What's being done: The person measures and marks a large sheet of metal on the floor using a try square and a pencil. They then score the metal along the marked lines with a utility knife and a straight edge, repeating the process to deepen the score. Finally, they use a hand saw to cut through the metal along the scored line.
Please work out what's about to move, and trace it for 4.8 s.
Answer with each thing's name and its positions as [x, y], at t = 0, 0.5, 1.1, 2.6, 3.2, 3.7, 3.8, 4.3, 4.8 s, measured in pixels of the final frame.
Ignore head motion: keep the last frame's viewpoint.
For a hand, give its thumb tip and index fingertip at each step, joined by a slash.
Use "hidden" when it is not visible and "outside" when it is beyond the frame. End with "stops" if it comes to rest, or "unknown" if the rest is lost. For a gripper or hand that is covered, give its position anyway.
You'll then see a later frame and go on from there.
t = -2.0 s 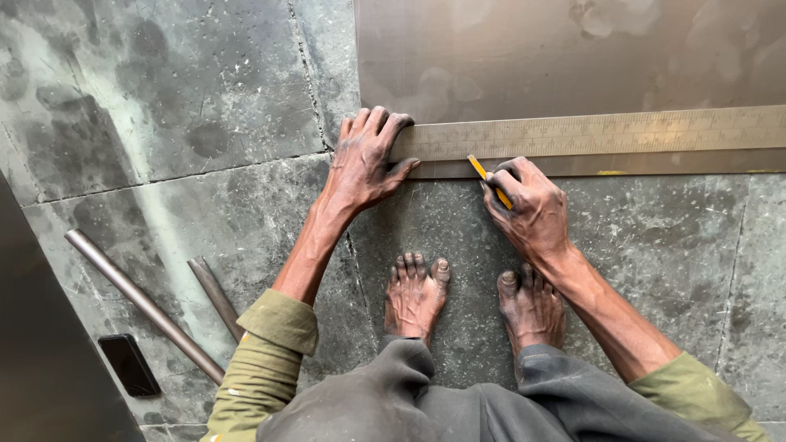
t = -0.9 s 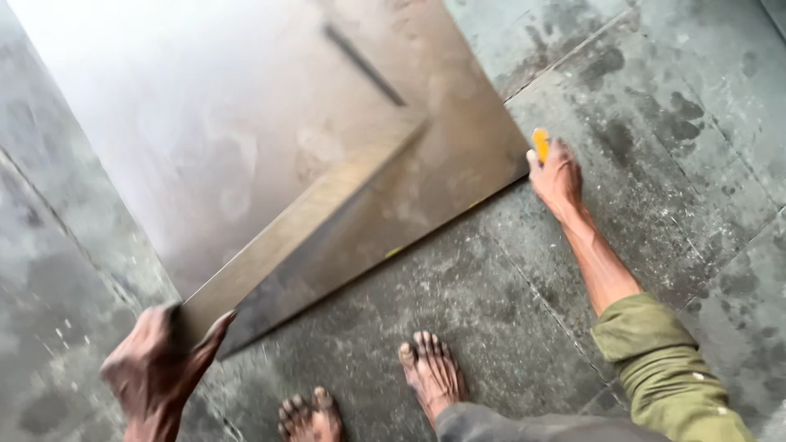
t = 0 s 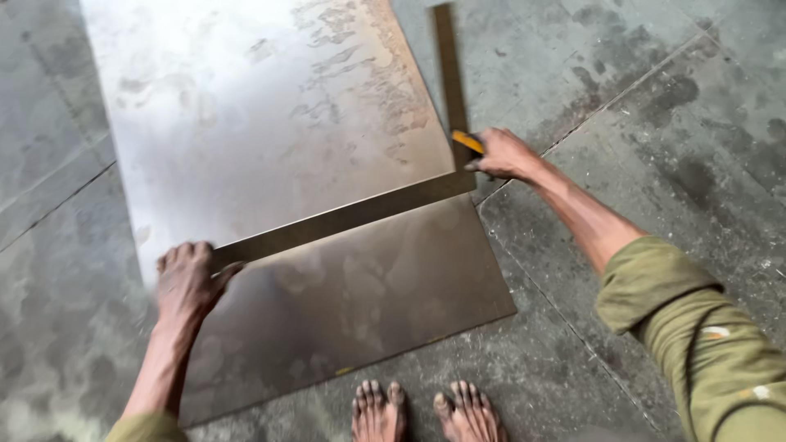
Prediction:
L-shaped steel try square: [344, 219] [350, 193] [360, 195] stops
yellow utility knife: [470, 144] [480, 169] [469, 190] [483, 186] [493, 188] [484, 186] [479, 176] [485, 170] [489, 173]
left hand: [250, 267]/[222, 247] [346, 207]/[346, 176] [352, 212]/[354, 180] stops
right hand: [472, 168]/[480, 151] [490, 157]/[489, 153] [461, 182]/[470, 175] [472, 196]/[474, 185] [475, 204]/[479, 193] [470, 190]/[475, 181] [462, 188]/[469, 181] [474, 179]/[477, 168] [473, 181]/[474, 173]

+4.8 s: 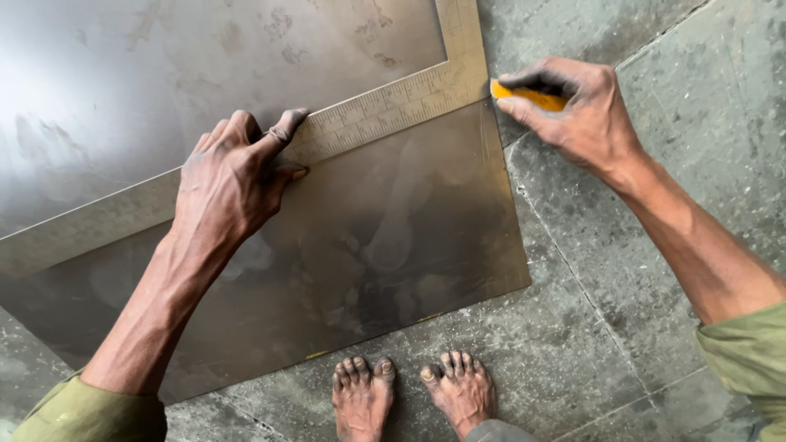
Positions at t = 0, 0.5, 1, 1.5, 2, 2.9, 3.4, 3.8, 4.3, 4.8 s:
L-shaped steel try square: [309, 138] [308, 137] [304, 138] [304, 137] [282, 138] [284, 135] [288, 132] [289, 131] [286, 143] [288, 142]
yellow utility knife: [538, 98] [505, 126] [500, 226] [500, 103] outside [494, 5] [494, 44] [494, 72] [494, 104] [485, 108]
left hand: [301, 169]/[297, 109] [301, 169]/[299, 110] [295, 164]/[294, 101] [299, 168]/[296, 104] [272, 174]/[272, 115] [280, 175]/[274, 117] stops
right hand: [508, 111]/[510, 92] [477, 141]/[487, 122] [479, 225]/[479, 201] [429, 366]/[449, 350] [423, 360]/[444, 342] [427, 362]/[448, 341] [426, 363]/[445, 343] [424, 362]/[445, 342] [429, 364]/[448, 341] [429, 368]/[449, 342]

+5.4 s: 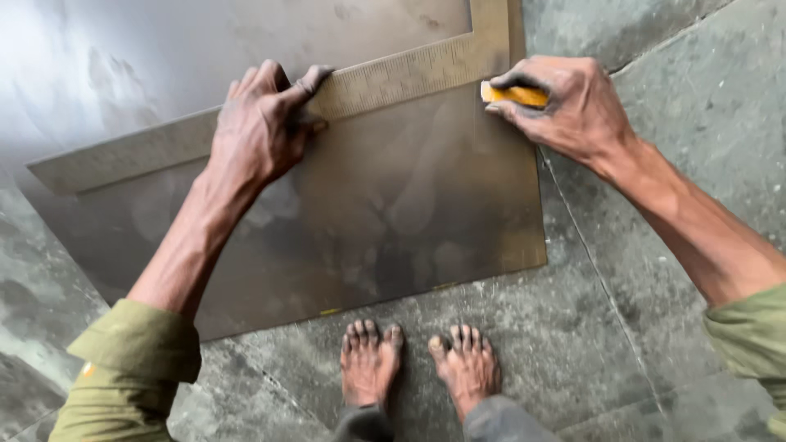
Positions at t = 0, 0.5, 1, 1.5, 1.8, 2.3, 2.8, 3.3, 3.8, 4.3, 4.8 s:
L-shaped steel try square: [329, 96] [334, 93] [331, 95] [284, 113] [286, 112] [279, 115] [296, 112] [290, 117] [291, 115] [286, 133] [295, 114]
yellow utility knife: [523, 95] [515, 88] outside [475, 6] [475, 7] [479, 25] [529, 15] [327, 159] [316, 146] [331, 166] [359, 191]
left hand: [321, 130]/[323, 77] [321, 119]/[326, 65] [322, 122]/[325, 66] [112, 191]/[82, 141] [112, 193]/[80, 144] [99, 193]/[68, 163] [58, 169]/[53, 162] [75, 171]/[61, 163] [68, 166]/[50, 158] [72, 172]/[58, 173] [58, 154]/[54, 157]
right hand: [436, 339]/[457, 324] [436, 342]/[458, 325] [435, 338]/[456, 322] [432, 335]/[456, 313] [455, 65]/outside [469, 63]/[487, 11] [509, 64]/outside [302, 166]/[308, 146] [284, 149]/[305, 136] [313, 162]/[322, 145] [329, 207]/[336, 193]

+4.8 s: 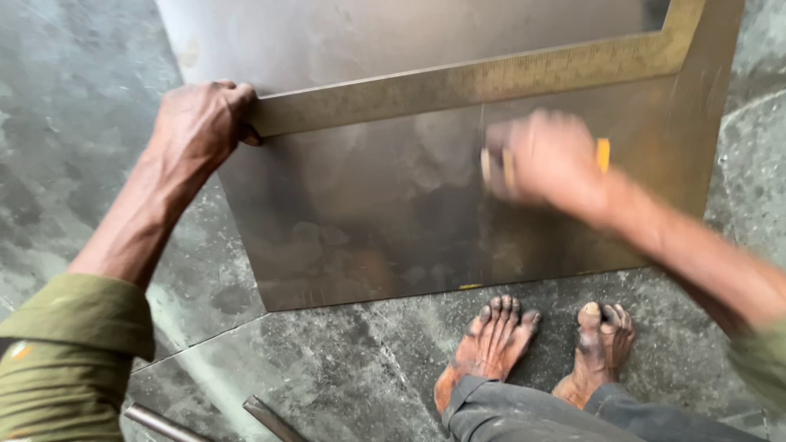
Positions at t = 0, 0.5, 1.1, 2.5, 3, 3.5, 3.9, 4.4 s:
L-shaped steel try square: [467, 85] [460, 80] [458, 78] [457, 89] [465, 83] [464, 73] [457, 88] [425, 92]
yellow utility knife: [540, 162] [502, 117] [493, 154] [487, 123] [493, 120] [519, 130] outside [697, 212]
large metal sheet with yellow edge marks: [461, 52] [461, 52] [461, 52] [461, 52] [461, 52] [461, 52] [461, 52] outside
left hand: [239, 96]/[232, 99] [252, 117]/[231, 103] [232, 95]/[238, 99] [251, 117]/[238, 105] [233, 96]/[236, 106] [250, 112]/[242, 112] [246, 107]/[256, 96] [265, 179]/[249, 158]
right hand: [501, 176]/[511, 163] [480, 128]/[494, 117] [465, 162]/[494, 151] [470, 126]/[486, 113] [464, 130]/[479, 114] [481, 150]/[482, 139] outside [684, 214]/[697, 209]

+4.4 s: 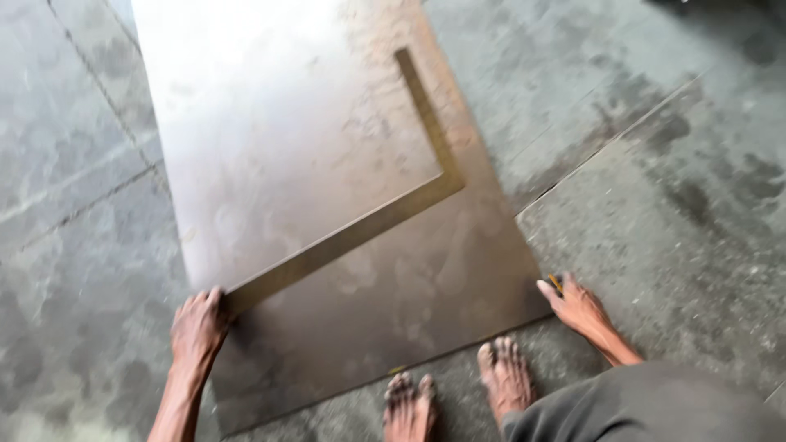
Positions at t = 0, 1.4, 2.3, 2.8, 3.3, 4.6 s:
L-shaped steel try square: [344, 239] [361, 238] [359, 238] [357, 241] stops
yellow utility knife: [556, 285] [441, 152] [440, 153] [442, 159] [423, 203] [396, 294]
large metal sheet with yellow edge marks: [325, 160] [428, 173] stops
left hand: [231, 314]/[220, 299] [256, 320]/[236, 309] [260, 316]/[240, 310] [255, 319]/[244, 303] [240, 293]/[246, 303] [252, 300]/[240, 301]
right hand: [546, 287]/[559, 284] [438, 174]/[441, 154] [441, 176]/[444, 152] [443, 174]/[449, 153] [411, 209]/[415, 192] [388, 308]/[380, 293]

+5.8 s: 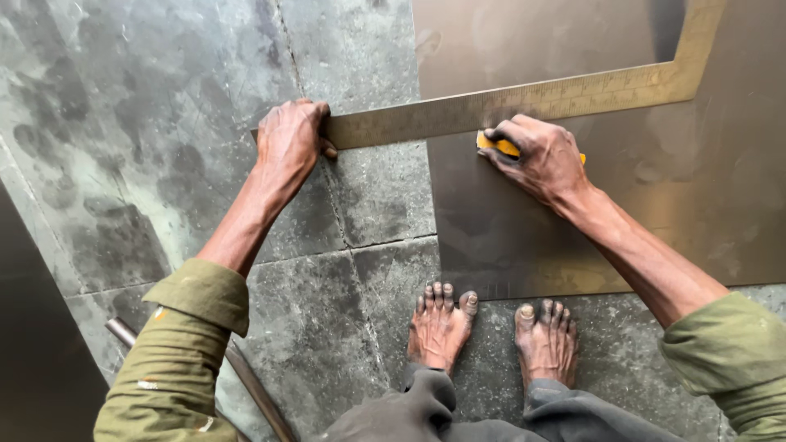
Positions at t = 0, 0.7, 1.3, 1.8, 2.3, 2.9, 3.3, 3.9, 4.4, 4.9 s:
L-shaped steel try square: [479, 110] [555, 110] [779, 215] outside outside outside outside [740, 258] [773, 270] [774, 272]
yellow utility knife: [506, 147] [554, 236] [756, 311] outside outside outside outside [780, 384] outside outside
large metal sheet with yellow edge marks: [608, 129] [608, 129] [648, 82] [627, 44] outside outside stops
left hand: [335, 134]/[316, 132] [387, 189]/[374, 155] [432, 216]/[411, 208] [452, 248]/[440, 242] [702, 368]/[673, 370] outside [726, 179]/[759, 153] [741, 266]/outside [748, 267]/outside [749, 266]/outside
right hand: [488, 155]/[501, 141] [518, 246]/[518, 223] [725, 290]/[705, 277] outside/[768, 357] outside outside outside [753, 367]/[770, 378] outside outside

